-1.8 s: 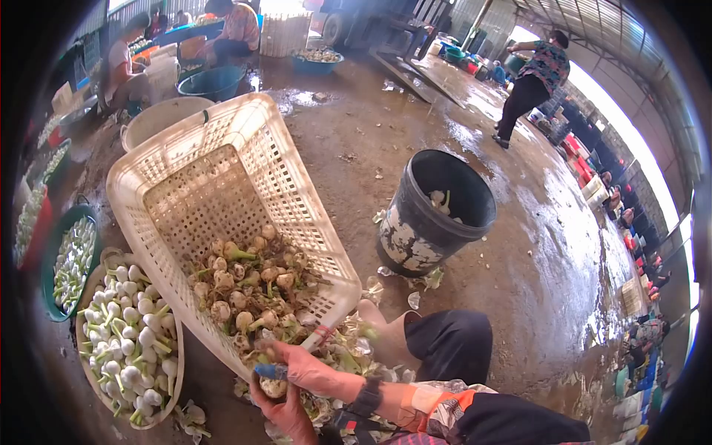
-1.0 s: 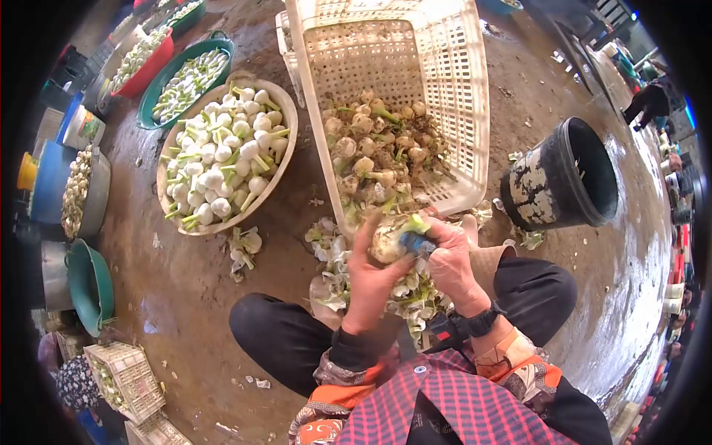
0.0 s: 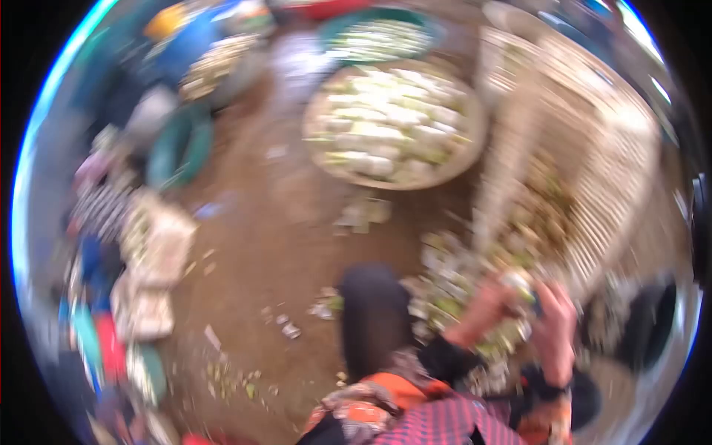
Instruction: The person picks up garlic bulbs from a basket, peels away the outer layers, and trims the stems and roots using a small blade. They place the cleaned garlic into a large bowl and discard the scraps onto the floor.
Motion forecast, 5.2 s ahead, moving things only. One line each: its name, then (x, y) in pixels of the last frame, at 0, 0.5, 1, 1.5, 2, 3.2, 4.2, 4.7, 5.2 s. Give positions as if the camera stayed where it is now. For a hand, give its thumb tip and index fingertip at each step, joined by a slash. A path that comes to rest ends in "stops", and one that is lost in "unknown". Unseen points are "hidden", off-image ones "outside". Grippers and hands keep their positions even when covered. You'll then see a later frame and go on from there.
garlic bulb with green stem: (517, 285) (510, 293) (507, 284) (515, 303) (510, 299) (511, 292) (497, 310) (498, 318) (500, 327)
garlic bulb with green stem: hidden hidden hidden hidden hidden hidden hidden (515, 285) (518, 303)
left hand: (514, 286)/(517, 271) (515, 295)/(519, 281) (501, 281)/(511, 275) (511, 299)/(519, 284) (520, 308)/(517, 290) (508, 286)/(516, 269) (503, 277)/(505, 276) (526, 302)/(516, 264) (513, 291)/(525, 293)
right hand: (541, 308)/(536, 284) (515, 314)/(525, 293) (526, 288)/(526, 264) (542, 308)/(543, 299) (540, 304)/(544, 285) (533, 306)/(541, 272) (529, 232)/(529, 220) (529, 274)/(530, 259) (538, 308)/(548, 283)

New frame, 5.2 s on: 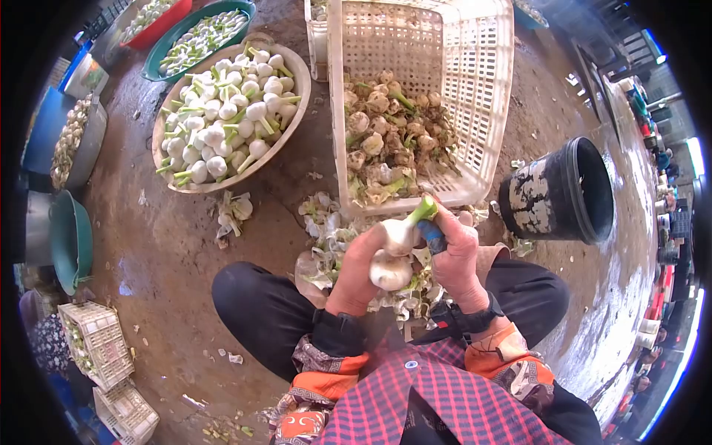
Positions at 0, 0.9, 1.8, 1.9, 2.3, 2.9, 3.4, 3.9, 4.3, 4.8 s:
garlic bulb with green stem: (390, 270) (392, 275) (392, 284) (401, 293) hidden hidden hidden (292, 136) hidden hidden
garlic bulb with green stem: (398, 236) (395, 233) (408, 244) (421, 257) (406, 242) (414, 241) (419, 230) (312, 157) hidden hidden
large garlic bulb with thick green stem: hidden hidden hidden hidden hidden hidden hidden (396, 79) (394, 83) (386, 155)
left hand: (382, 228)/(404, 222) (407, 250)/(401, 220) (412, 248)/(415, 235) (426, 264)/(427, 246) (421, 250)/(416, 238) (424, 259)/(401, 200) (420, 244)/(385, 184) (288, 137)/(297, 123) (214, 101)/(231, 86) (420, 192)/(387, 151)
right hand: (426, 231)/(423, 200) (429, 240)/(413, 213) (434, 224)/(434, 208) (442, 187)/(444, 173) (440, 258)/(421, 221) (443, 208)/(440, 205) (438, 185)/(433, 176) (426, 135)/(414, 124) (408, 104)/(406, 95) (424, 133)/(414, 122)

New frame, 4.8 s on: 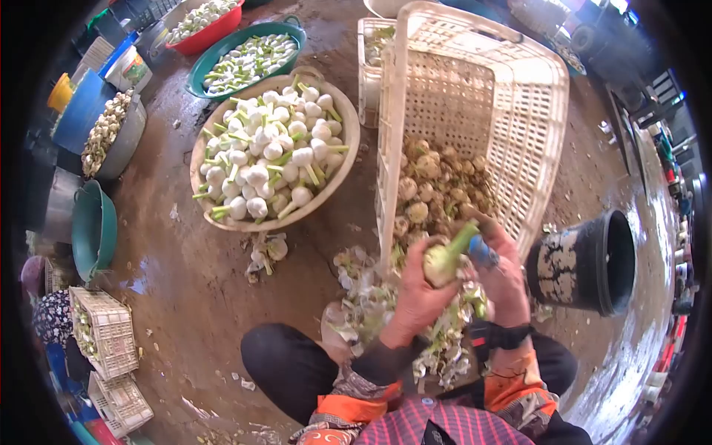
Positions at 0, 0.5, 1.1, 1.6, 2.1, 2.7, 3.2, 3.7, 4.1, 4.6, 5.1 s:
large garlic bulb with thick green stem: (441, 263) (416, 334) (443, 324) (427, 313) (459, 355) (441, 332) (453, 335) (354, 199) (277, 144) hidden hidden
garlic bulb with green stem: hidden hidden hidden hidden hidden hidden hidden hidden hidden (448, 153) (454, 207)
left hand: (462, 284)/(437, 239) (429, 328)/(428, 284) (438, 328)/(440, 293) (413, 312)/(424, 283) (440, 351)/(460, 317) (442, 322)/(447, 303) (458, 342)/(436, 275) (333, 201)/(348, 188) (261, 138)/(272, 127) (297, 104)/(318, 95) (457, 236)/(444, 199)
right hand: (477, 236)/(467, 214) (448, 302)/(449, 276) (477, 294)/(476, 278) (464, 309)/(464, 285) (485, 265)/(480, 253) (468, 331)/(467, 324) (473, 289)/(470, 286) (478, 208)/(465, 191) (432, 152)/(422, 142) (454, 158)/(447, 142) (465, 208)/(454, 198)

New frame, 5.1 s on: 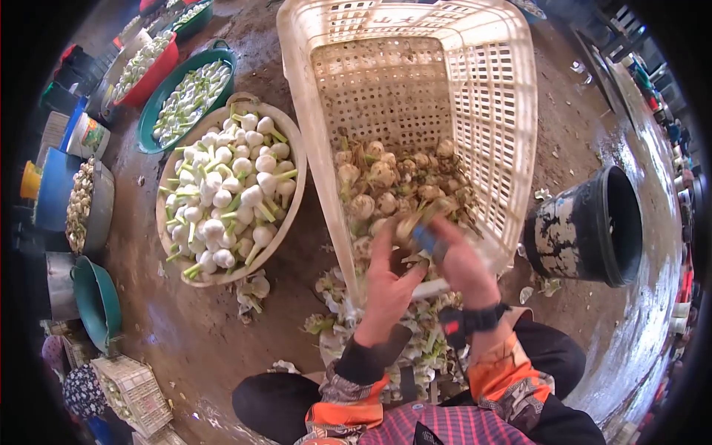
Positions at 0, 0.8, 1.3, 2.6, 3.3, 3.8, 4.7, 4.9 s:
garlic bulb with green stem: (411, 229) (393, 375) (401, 379) (414, 373) (405, 377) (408, 360) (393, 384) (390, 389)
garlic bulb with green stem: hidden hidden hidden hidden hidden hidden (394, 315) (393, 351)
left hand: (421, 262)/(397, 222) (403, 390)/(395, 354) (375, 356)/(418, 359) (406, 375)/(426, 358) (412, 373)/(423, 361) (425, 376)/(395, 325) (402, 334)/(374, 306) (392, 365)/(387, 332)
right hand: (423, 229)/(410, 216) (448, 362)/(442, 326) (425, 378)/(421, 364) (434, 367)/(435, 362) (429, 379)/(420, 370) (457, 334)/(449, 325) (402, 310)/(396, 302) (427, 332)/(425, 314)

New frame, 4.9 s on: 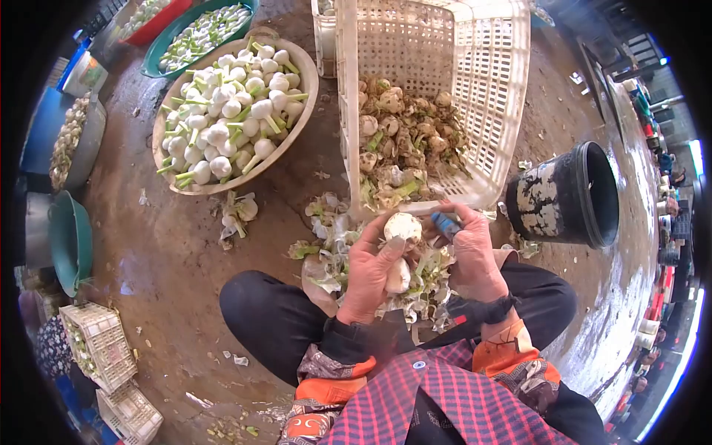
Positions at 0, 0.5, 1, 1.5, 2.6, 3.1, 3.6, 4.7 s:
garlic bulb with green stem: (397, 276) (411, 292) (406, 288) (402, 286) hidden (405, 289) hidden hidden
garlic bulb with green stem: (403, 229) (408, 245) (407, 249) (403, 245) (424, 241) (416, 254) (444, 243) hidden
left hand: (403, 241)/(396, 212) (423, 258)/(407, 231) (418, 254)/(406, 235) (406, 249)/(400, 231) (415, 253)/(400, 221) (397, 246)/(414, 248) (434, 250)/(437, 224) (415, 216)/(398, 195)
right hand: (431, 225)/(429, 208) (446, 265)/(435, 239) (435, 261)/(428, 243) (432, 255)/(435, 245) (437, 243)/(435, 234) (457, 231)/(443, 223) (460, 242)/(432, 228) (463, 143)/(454, 141)

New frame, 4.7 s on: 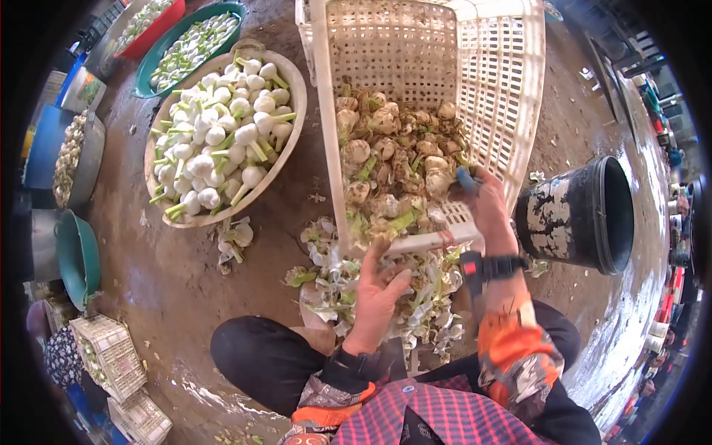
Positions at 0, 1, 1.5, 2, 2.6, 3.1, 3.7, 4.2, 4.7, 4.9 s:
small garlic bulb with green stem: hidden (395, 305) (392, 298) (380, 299) (401, 300) (355, 308) hidden hidden hidden hidden
small garlic bulb with short stem: hidden hidden hidden hidden hidden (407, 337) (437, 298) (423, 299) (425, 300) (423, 310)
left hand: (403, 268)/(387, 241) (406, 317)/(390, 288) (405, 310)/(382, 283) (369, 309)/(377, 275) (412, 342)/(403, 306) (319, 283)/(351, 276) (336, 278)/(350, 275) (425, 311)/(419, 297) (419, 313)/(418, 294) (419, 318)/(414, 312)
right hand: (466, 173)/(456, 170) (429, 313)/(427, 299) (425, 303)/(421, 286) (433, 315)/(422, 290) (422, 322)/(414, 316) (419, 353)/(422, 342) (460, 280)/(447, 271) (433, 305)/(436, 287) (433, 306)/(437, 289) (428, 315)/(430, 299)

